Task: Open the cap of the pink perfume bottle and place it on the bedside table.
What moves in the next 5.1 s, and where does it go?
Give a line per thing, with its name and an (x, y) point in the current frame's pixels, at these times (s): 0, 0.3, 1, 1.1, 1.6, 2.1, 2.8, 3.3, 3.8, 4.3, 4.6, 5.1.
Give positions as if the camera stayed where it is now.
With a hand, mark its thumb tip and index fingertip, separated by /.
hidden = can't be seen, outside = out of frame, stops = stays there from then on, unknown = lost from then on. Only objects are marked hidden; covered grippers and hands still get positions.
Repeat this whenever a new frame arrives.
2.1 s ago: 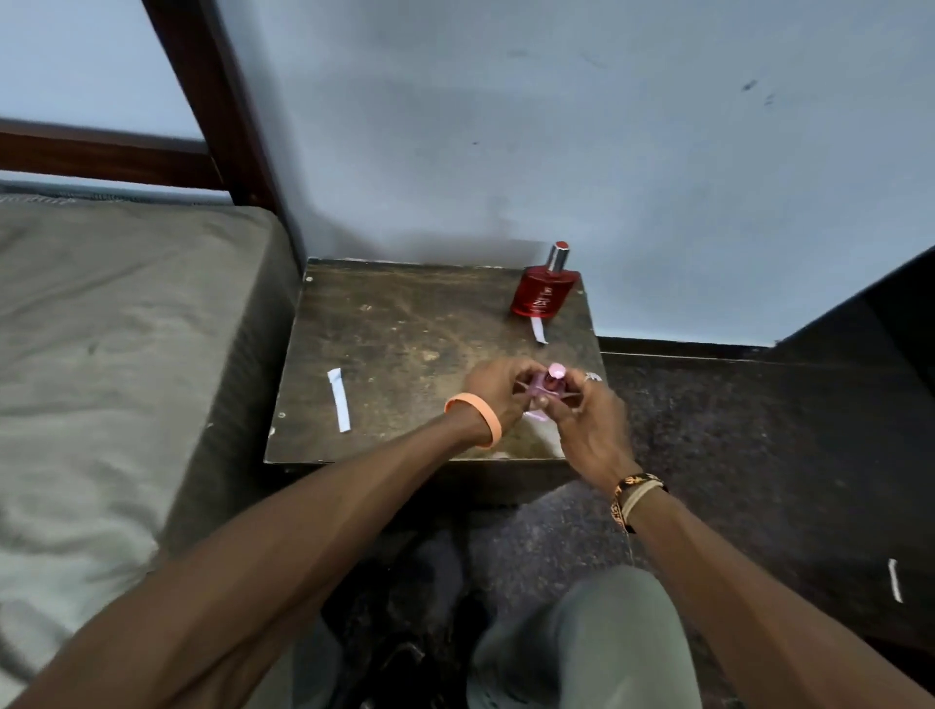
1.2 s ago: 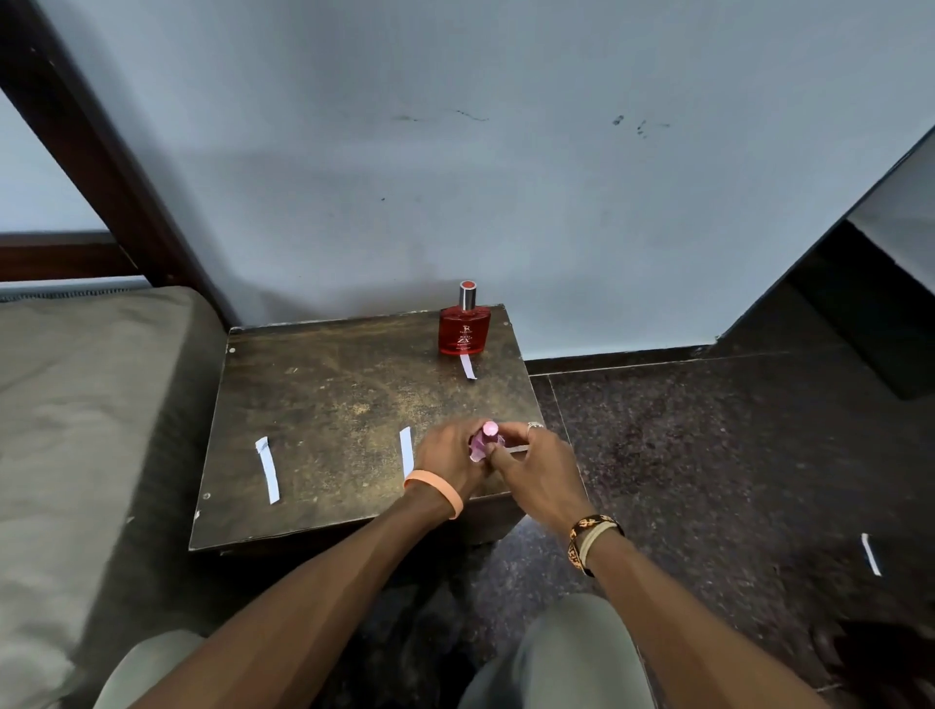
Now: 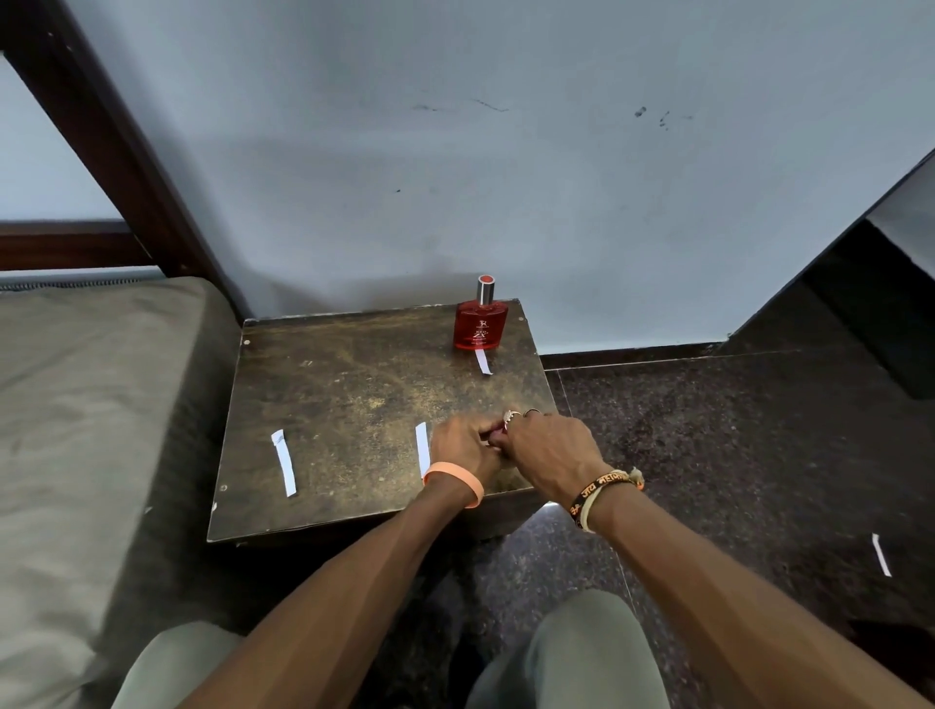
left hand: (507, 454)/(514, 450) (503, 451)/(508, 449) (502, 453)/(508, 445) (504, 453)/(513, 440) (504, 447)/(513, 430) (508, 453)/(509, 444) (506, 452)/(512, 428) stops

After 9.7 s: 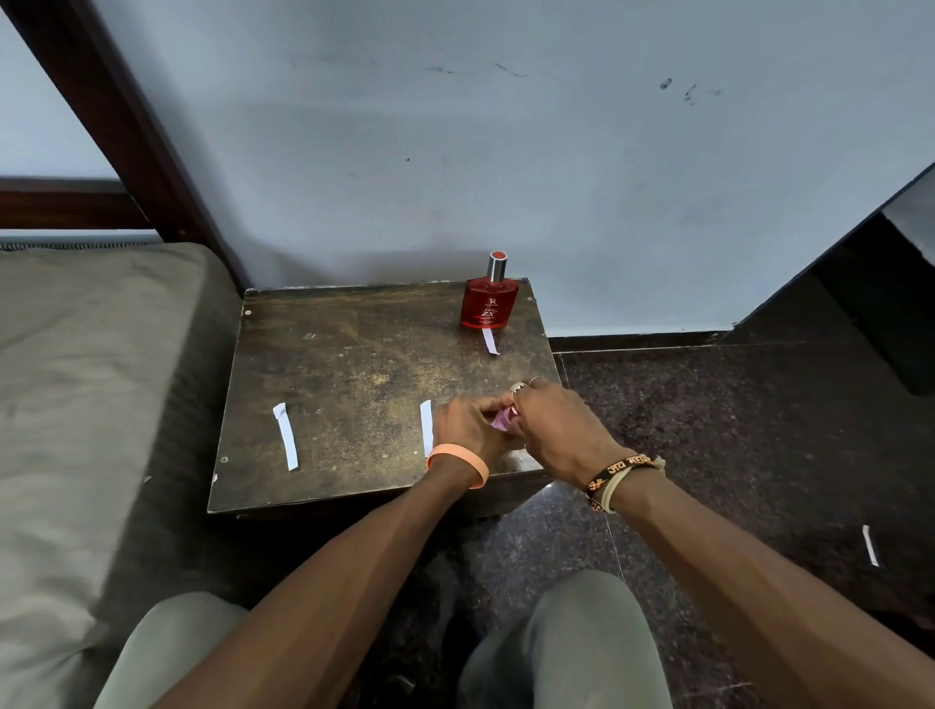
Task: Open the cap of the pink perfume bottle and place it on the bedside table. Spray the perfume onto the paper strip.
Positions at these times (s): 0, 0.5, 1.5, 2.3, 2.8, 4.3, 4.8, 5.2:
pink perfume cap: (513, 412) (518, 403) (502, 372) (273, 360) (259, 382) stops
left hand: (521, 434)/(516, 409) (532, 436)/(515, 407) (501, 398)/(500, 372) (273, 373)/(273, 360) (265, 393)/(260, 384) (425, 418)/(423, 404) (429, 414)/(434, 416) (423, 415)/(410, 399)
right hand: (509, 422)/(506, 407) (516, 413)/(516, 403) (510, 388)/(485, 357) (283, 368)/(264, 356) (269, 380)/(249, 378) (445, 415)/(441, 384) (443, 416)/(443, 385) (427, 407)/(428, 385)

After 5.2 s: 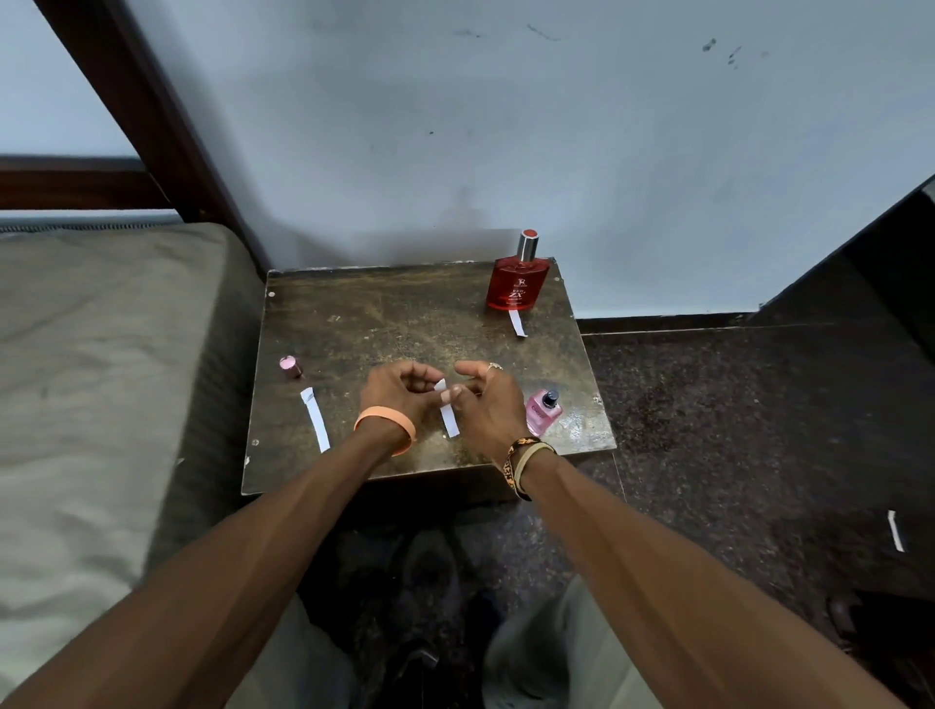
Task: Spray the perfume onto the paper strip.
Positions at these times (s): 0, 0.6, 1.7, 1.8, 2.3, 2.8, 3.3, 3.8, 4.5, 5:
pink perfume bottle: (542, 414) hidden (543, 414) (543, 411) (533, 411) (581, 432) (711, 559) (716, 629) (578, 552) (561, 535)
white paper strip: (447, 408) (475, 388) (500, 408) (495, 407) (495, 428) (477, 428) (496, 391) (512, 404) (475, 396) (462, 395)
left hand: (453, 399)/(440, 383) (467, 349)/(464, 349) (497, 383)/(494, 384) (492, 380)/(488, 384) (492, 405)/(491, 404) (472, 390)/(474, 391) (489, 329)/(484, 328) (517, 334)/(511, 315) (477, 313)/(465, 299) (454, 326)/(450, 314)
right hand: (457, 390)/(457, 368) (474, 387)/(485, 345) (525, 434)/(540, 396) (527, 420)/(535, 398) (510, 418)/(539, 395) (564, 411)/(594, 362) (694, 522)/(690, 363) (647, 620)/(663, 417) (540, 528)/(526, 382) (530, 529)/(506, 424)

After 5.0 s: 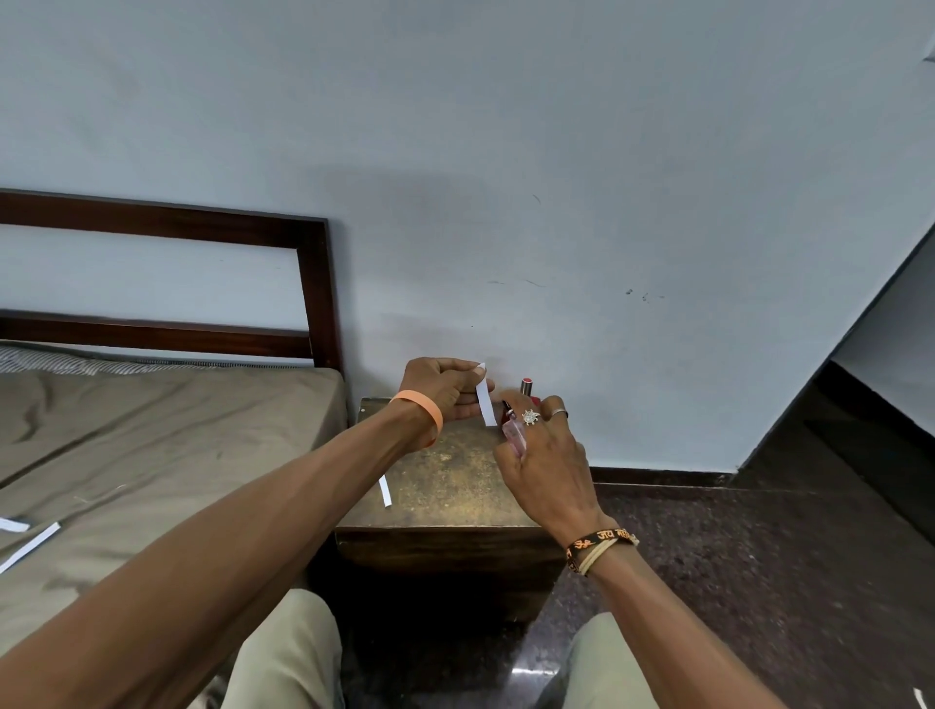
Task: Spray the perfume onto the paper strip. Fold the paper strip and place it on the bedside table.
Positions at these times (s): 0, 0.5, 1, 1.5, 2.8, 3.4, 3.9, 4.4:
pink perfume bottle: (514, 434) (502, 423) (499, 441) (534, 472) (542, 481) (537, 482) stops
white paper strip: (485, 398) (482, 405) (476, 415) (477, 469) (524, 477) (514, 480) (406, 447) (350, 456)
left hand: (484, 374)/(483, 375) (483, 382)/(481, 382) (478, 391)/(477, 391) (487, 447)/(488, 447) (531, 460)/(531, 460) (521, 463)/(520, 464) (405, 431)/(408, 430) (348, 443)/(350, 440)
right hand: (506, 442)/(499, 404) (497, 427)/(492, 387) (490, 446)/(488, 403) (517, 471)/(528, 441) (531, 475)/(531, 474) (527, 480)/(547, 455) (463, 439)/(462, 421) (380, 454)/(381, 437)

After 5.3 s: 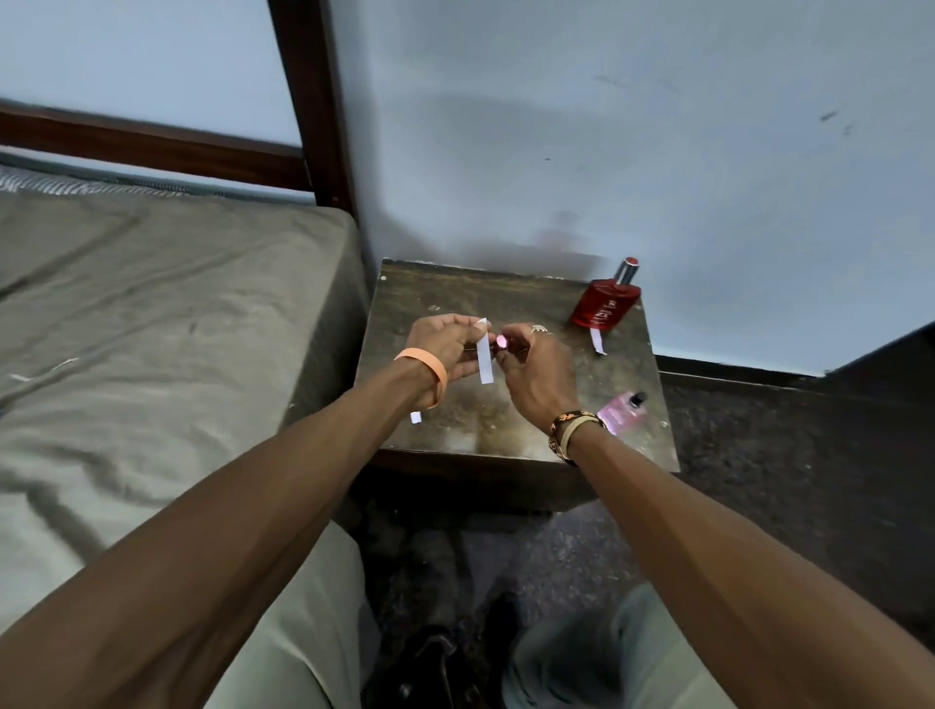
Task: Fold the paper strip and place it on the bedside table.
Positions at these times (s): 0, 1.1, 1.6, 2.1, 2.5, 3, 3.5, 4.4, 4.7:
pink perfume cap: (503, 342) (647, 390) (641, 393) (640, 397) (635, 406) (635, 406) (635, 406) hidden hidden
white paper strip: (484, 354) (639, 403) (629, 409) (627, 413) (606, 408) (555, 428) (595, 439) (583, 413) (591, 421)
left hand: (483, 333)/(488, 331) (650, 382)/(651, 381) (638, 388)/(641, 387) (636, 393)/(637, 391) (624, 387)/(626, 381) (583, 412)/(577, 375) (478, 319)/(478, 342) (497, 346)/(496, 349) (496, 345)/(495, 348)
right hand: (504, 351)/(497, 338) (648, 400)/(641, 377) (644, 401)/(636, 383) (640, 410)/(636, 390) (660, 376)/(656, 366) (591, 394)/(584, 404) (632, 392)/(635, 421) (626, 377)/(601, 400) (618, 393)/(608, 421)

